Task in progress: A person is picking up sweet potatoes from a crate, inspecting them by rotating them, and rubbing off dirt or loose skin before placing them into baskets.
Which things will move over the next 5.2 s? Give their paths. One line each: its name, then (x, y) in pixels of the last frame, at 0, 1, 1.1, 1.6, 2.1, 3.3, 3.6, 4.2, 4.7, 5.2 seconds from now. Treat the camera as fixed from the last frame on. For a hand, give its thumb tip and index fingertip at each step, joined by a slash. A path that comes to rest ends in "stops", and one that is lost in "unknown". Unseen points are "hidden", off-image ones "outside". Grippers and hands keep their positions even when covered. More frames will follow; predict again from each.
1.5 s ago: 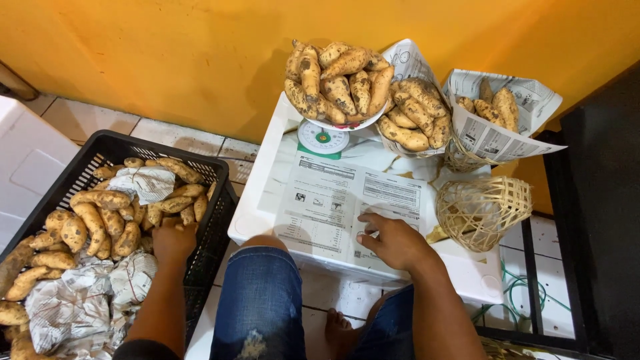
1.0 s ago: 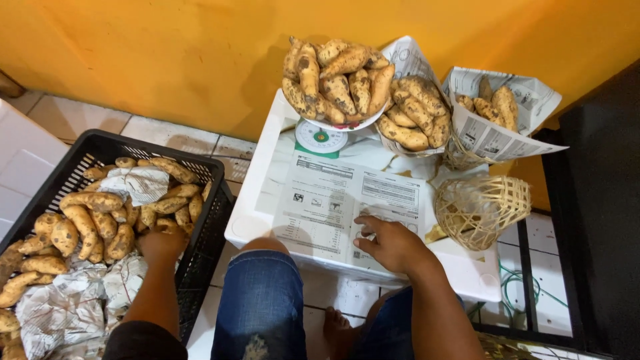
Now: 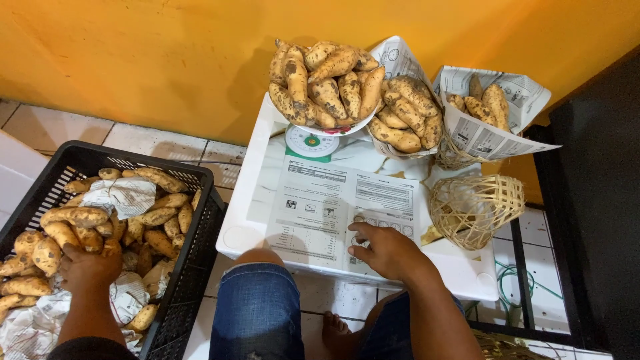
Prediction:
small dirt-speckled sweet potato: hidden hidden hidden hidden (152, 219) (364, 210) (372, 214) (378, 214) (369, 205) (381, 215)
left hand: (118, 251)/(60, 247) (145, 261)/(126, 247) (149, 259)/(135, 260) (142, 252)/(131, 244) (151, 218)/(134, 218) (368, 194)/(369, 198) (365, 195)/(374, 208) (364, 202)/(372, 204) (352, 193)/(367, 196) (366, 201)/(373, 203)
right hand: (351, 250)/(349, 228) (351, 253)/(347, 231) (351, 253)/(347, 230) (350, 252)/(348, 228) (343, 254)/(340, 233) (383, 194)/(380, 171) (399, 187)/(379, 184) (399, 188)/(384, 185) (388, 195)/(386, 170) (407, 180)/(385, 192)

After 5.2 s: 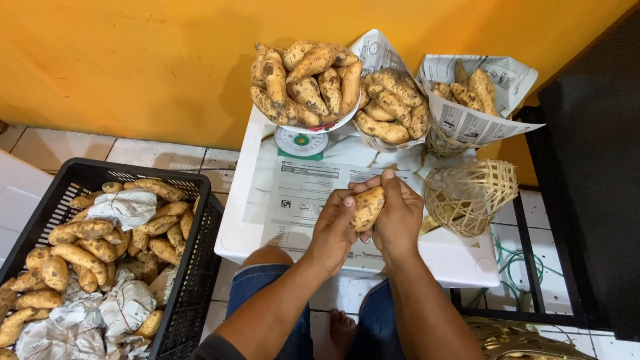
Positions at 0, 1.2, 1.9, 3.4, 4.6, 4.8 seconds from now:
small dirt-speckled sweet potato: (367, 208) (349, 214) (345, 217) (340, 209) (344, 200) (348, 197)
left hand: (350, 196)/(359, 197) (341, 188)/(357, 195) (338, 190)/(352, 204) (322, 190)/(346, 197) (333, 196)/(343, 188) (343, 200)/(345, 188)
right hand: (390, 172)/(369, 185) (352, 193)/(349, 181) (356, 201)/(348, 185) (349, 206)/(344, 181) (357, 196)/(355, 174) (354, 192)/(357, 176)

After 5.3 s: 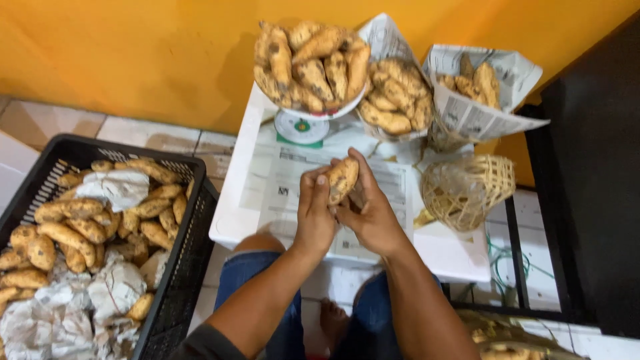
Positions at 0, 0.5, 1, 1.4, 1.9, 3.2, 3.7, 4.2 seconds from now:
small dirt-speckled sweet potato: (341, 180) (345, 185) (339, 183) (334, 182) (347, 178) (338, 183) (335, 180) (344, 194)
left hand: (318, 174)/(331, 169) (317, 172)/(333, 173) (318, 165)/(345, 173) (320, 161)/(348, 184) (330, 172)/(344, 156) (325, 175)/(345, 182) (318, 167)/(342, 171) (329, 177)/(359, 176)
right hand: (332, 209)/(350, 150) (369, 178)/(357, 158) (333, 204)/(341, 168) (328, 207)/(337, 176) (333, 201)/(339, 180) (334, 195)/(330, 187) (329, 201)/(333, 174) (368, 169)/(354, 192)

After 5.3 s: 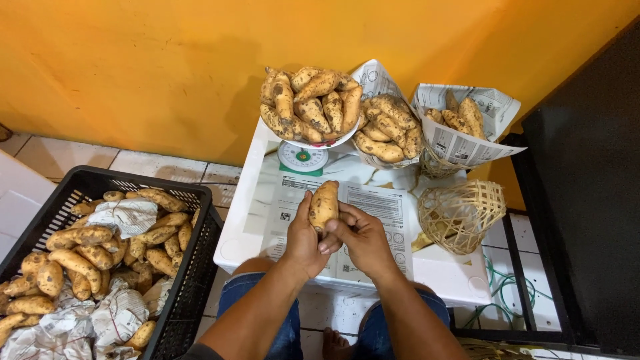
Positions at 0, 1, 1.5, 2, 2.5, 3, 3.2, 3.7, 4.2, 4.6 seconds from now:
small dirt-speckled sweet potato: (324, 206) (348, 219) (360, 237) (348, 233) (345, 225) (339, 219) (346, 228) (343, 222) (343, 217) (356, 229)
left hand: (308, 186)/(345, 203) (330, 196)/(352, 215) (351, 214)/(372, 235) (347, 203)/(360, 224) (339, 202)/(354, 215) (326, 198)/(349, 214) (339, 202)/(357, 213) (335, 197)/(362, 207) (333, 198)/(346, 211) (348, 207)/(365, 217)
right hand: (328, 222)/(328, 204) (347, 217)/(344, 199) (384, 195)/(358, 214) (352, 206)/(349, 196) (351, 208)/(354, 196) (333, 229)/(341, 193) (346, 211)/(347, 197) (368, 201)/(358, 196) (339, 219)/(347, 192) (372, 191)/(365, 202)

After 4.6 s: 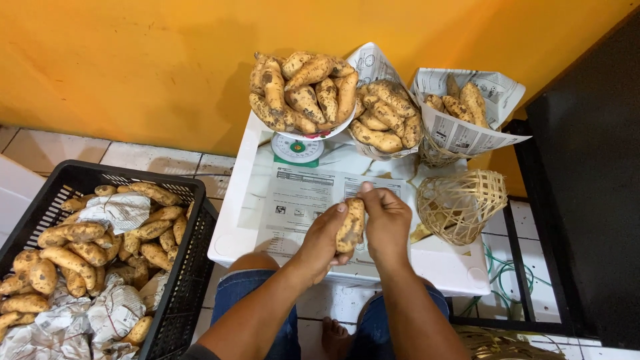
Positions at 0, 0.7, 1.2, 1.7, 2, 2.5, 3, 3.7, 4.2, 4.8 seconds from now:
small dirt-speckled sweet potato: (350, 224) (313, 204) (305, 198) (313, 200) (322, 205) (305, 197) (339, 202) (392, 190) (346, 198) (328, 204)
left hand: (342, 202)/(359, 212) (294, 187)/(323, 193) (285, 187)/(314, 185) (293, 192)/(313, 189) (307, 197)/(321, 190) (284, 186)/(314, 187) (322, 190)/(329, 199) (338, 200)/(343, 208) (352, 215)/(335, 182) (313, 192)/(321, 182)
right hand: (366, 185)/(360, 196) (316, 228)/(321, 193) (335, 211)/(333, 204) (333, 213)/(329, 208) (342, 219)/(338, 220) (325, 227)/(336, 223) (343, 214)/(352, 183) (405, 193)/(419, 164) (332, 210)/(363, 182) (323, 217)/(334, 185)

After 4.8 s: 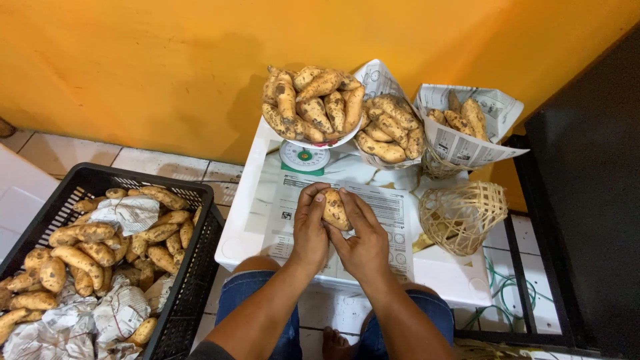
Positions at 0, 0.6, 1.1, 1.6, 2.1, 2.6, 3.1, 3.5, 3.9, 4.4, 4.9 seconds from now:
small dirt-speckled sweet potato: (335, 209) (335, 211) (328, 212) (343, 223) (352, 220) (337, 227) (349, 226) (351, 207) (360, 221) (367, 228) (366, 226)
left hand: (322, 197)/(329, 188) (339, 199)/(336, 187) (300, 195)/(317, 192) (335, 217)/(334, 206) (353, 220)/(351, 203) (327, 203)/(340, 223) (348, 220)/(347, 221) (337, 206)/(349, 201) (361, 229)/(365, 225) (355, 223)/(372, 223) (367, 230)/(377, 216)
right hand: (330, 222)/(342, 191) (336, 225)/(338, 192) (327, 234)/(332, 199) (368, 205)/(348, 202) (370, 198)/(354, 214) (360, 219)/(348, 219) (373, 201)/(354, 218) (375, 201)/(366, 192) (372, 202)/(361, 205) (410, 190)/(386, 187) (379, 196)/(360, 201)

